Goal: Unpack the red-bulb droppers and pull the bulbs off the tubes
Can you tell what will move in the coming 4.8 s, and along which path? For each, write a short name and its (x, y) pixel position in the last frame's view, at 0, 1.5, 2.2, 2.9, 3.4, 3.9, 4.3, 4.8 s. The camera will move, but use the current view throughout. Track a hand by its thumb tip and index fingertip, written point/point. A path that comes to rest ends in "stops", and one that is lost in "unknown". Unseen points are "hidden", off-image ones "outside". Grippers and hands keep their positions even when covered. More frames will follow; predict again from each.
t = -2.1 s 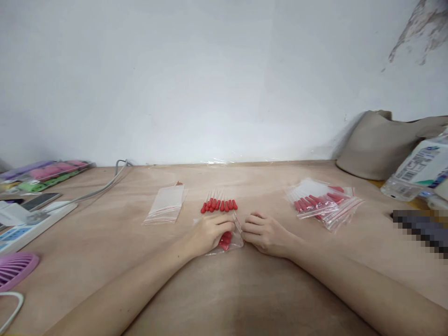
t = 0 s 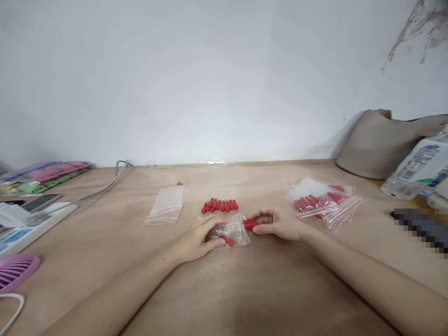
clear zip bag: (230, 232) (231, 231) (228, 235) (228, 235) (230, 231) (228, 234) (230, 235) (223, 240)
bunch of red-bulb droppers: (242, 224) (259, 176) (218, 199) (225, 200) (225, 200) (225, 200) (225, 200) hidden
bunch of red-bulb droppers: (224, 239) (224, 239) (224, 239) (224, 239) (229, 235) (231, 235) (236, 231) (270, 185)
left hand: (224, 241)/(229, 224) (225, 242)/(232, 225) (215, 210)/(217, 200) (216, 214)/(219, 205) (226, 240)/(232, 220) (226, 243)/(232, 222) (225, 242)/(231, 221) (217, 252)/(222, 236)
right hand: (254, 232)/(247, 221) (266, 178)/(264, 175) (217, 208)/(218, 204) (255, 229)/(251, 220) (235, 233)/(233, 233) (239, 240)/(241, 238) (239, 240)/(241, 236) (280, 174)/(274, 171)

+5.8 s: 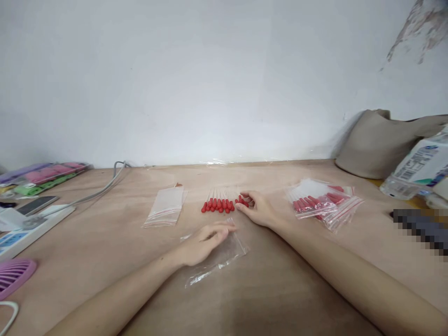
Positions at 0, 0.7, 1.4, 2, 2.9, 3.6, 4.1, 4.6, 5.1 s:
clear zip bag: (216, 254) (210, 263) (174, 206) stops
clear zip bag: (310, 198) (310, 198) (310, 198) (308, 198) (238, 253) (222, 265) stops
bunch of red-bulb droppers: hidden hidden hidden hidden (246, 248) (225, 258) stops
left hand: (229, 232)/(239, 232) (217, 232)/(212, 226) (170, 193)/(163, 191) (213, 223)/(215, 217) (213, 220)/(216, 218) (235, 231)/(246, 227) (235, 232)/(241, 234) (235, 232)/(238, 238) (239, 237)/(237, 240)
right hand: (239, 205)/(240, 195) (236, 205)/(234, 201) (241, 197)/(239, 200) (311, 217)/(296, 208) (242, 215)/(251, 222) (249, 235)/(246, 235) (248, 241)/(244, 242) (248, 242)/(248, 246) (247, 243)/(248, 245)

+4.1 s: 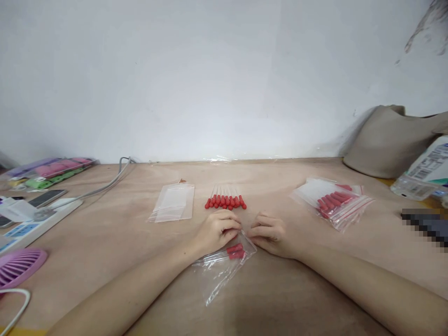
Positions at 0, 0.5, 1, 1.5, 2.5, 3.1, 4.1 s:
clear zip bag: (224, 261) (225, 260) (223, 260) (222, 244) (230, 241) (231, 237) (231, 236)
bunch of red-bulb droppers: hidden hidden hidden (229, 236) (238, 234) (252, 219) (245, 197)
bunch of red-bulb droppers: (228, 254) (227, 253) (227, 253) (227, 244) (232, 245) (230, 240) (230, 240)
left hand: (239, 229)/(244, 231) (238, 228)/(241, 234) (242, 233)/(240, 237) (231, 223)/(235, 225) (230, 247)/(232, 223) (228, 247)/(231, 227) (228, 246)/(231, 228)
right hand: (252, 237)/(247, 238) (251, 239)/(251, 242) (251, 239)/(251, 242) (251, 241)/(248, 240) (241, 248)/(236, 234) (261, 212)/(257, 210) (250, 205)/(244, 198)

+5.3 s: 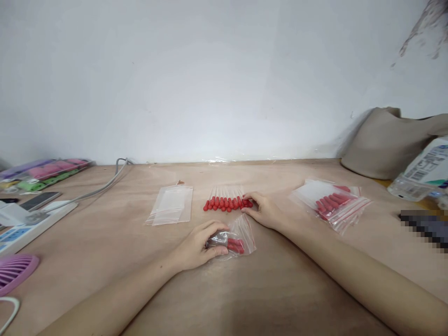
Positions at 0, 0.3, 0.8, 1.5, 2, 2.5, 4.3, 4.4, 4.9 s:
clear zip bag: (232, 239) (232, 239) (232, 238) (231, 246) (233, 248) (223, 252) (174, 204) stops
bunch of red-bulb droppers: (230, 244) (230, 244) (230, 244) (241, 239) (250, 241) (266, 214) (256, 198) stops
left hand: (228, 249)/(230, 230) (227, 250)/(230, 230) (228, 247)/(232, 229) (228, 262)/(237, 227) (227, 266)/(240, 237) (229, 266)/(229, 246) (168, 193)/(166, 192) (177, 196)/(175, 192) (186, 199)/(184, 192)
right hand: (245, 209)/(243, 202) (246, 208)/(247, 198) (246, 240)/(242, 239) (251, 244)/(247, 238) (262, 248)/(259, 237) (277, 203)/(268, 200) (312, 198)/(311, 198) (315, 198)/(312, 198) (311, 184)/(311, 185)

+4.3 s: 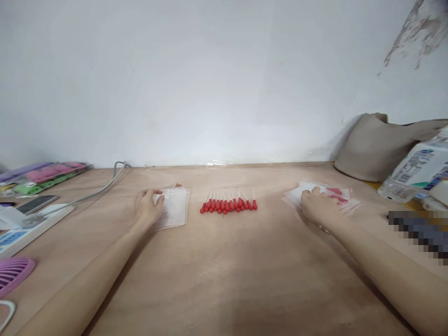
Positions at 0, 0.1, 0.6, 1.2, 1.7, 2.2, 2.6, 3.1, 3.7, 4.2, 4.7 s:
clear zip bag: (315, 201) (315, 201) (309, 200) (220, 255) (226, 249) (220, 251) (218, 252) (216, 253) (218, 251) (218, 247) (225, 243)
bunch of red-bulb droppers: hidden hidden hidden (226, 256) (226, 255) (222, 259) (222, 259) (221, 259) (220, 258) (215, 254) (224, 251)
left hand: (165, 196)/(163, 195) (174, 199)/(172, 195) (183, 202)/(181, 195) (217, 233)/(223, 230) (226, 254)/(236, 232) (236, 239)/(247, 239) (235, 239)/(246, 239) (234, 239)/(245, 240) (234, 245)/(230, 246) (226, 238)/(230, 235) (222, 252)/(226, 226)
right hand: (306, 201)/(305, 200) (308, 201)/(306, 200) (304, 187)/(304, 188) (234, 231)/(226, 231) (252, 239)/(251, 240) (246, 244)/(243, 247) (244, 244)/(240, 246) (244, 246)/(243, 249) (248, 242)/(247, 250) (242, 239)/(238, 243) (235, 245)/(236, 238)

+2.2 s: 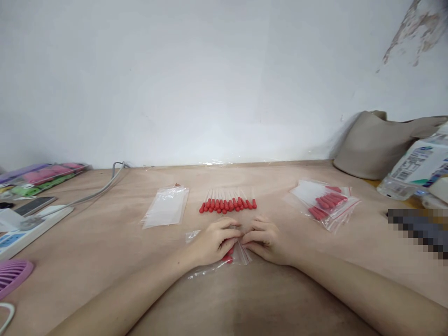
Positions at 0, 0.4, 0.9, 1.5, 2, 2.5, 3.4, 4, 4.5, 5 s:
clear zip bag: (219, 251) (217, 252) (216, 252) (217, 250) (216, 247) (223, 243) (229, 242) stops
bunch of red-bulb droppers: hidden hidden hidden hidden (218, 243) (224, 234) (237, 238) (263, 206) (252, 197) (249, 198)
bunch of red-bulb droppers: (222, 259) (222, 259) (221, 259) (220, 258) (215, 254) (224, 250) (228, 248) stops
left hand: (236, 238)/(247, 238) (235, 238)/(246, 238) (233, 238)/(245, 239) (234, 244)/(230, 245) (225, 237)/(230, 234) (222, 251)/(225, 225) (227, 249)/(229, 228) stops
right hand: (246, 243)/(243, 246) (244, 243)/(240, 245) (244, 245)/(244, 248) (248, 241)/(247, 249) (242, 239)/(238, 243) (236, 244)/(236, 237) (246, 253)/(240, 241) (276, 199)/(272, 192) (255, 196)/(248, 193) (254, 202)/(244, 199)

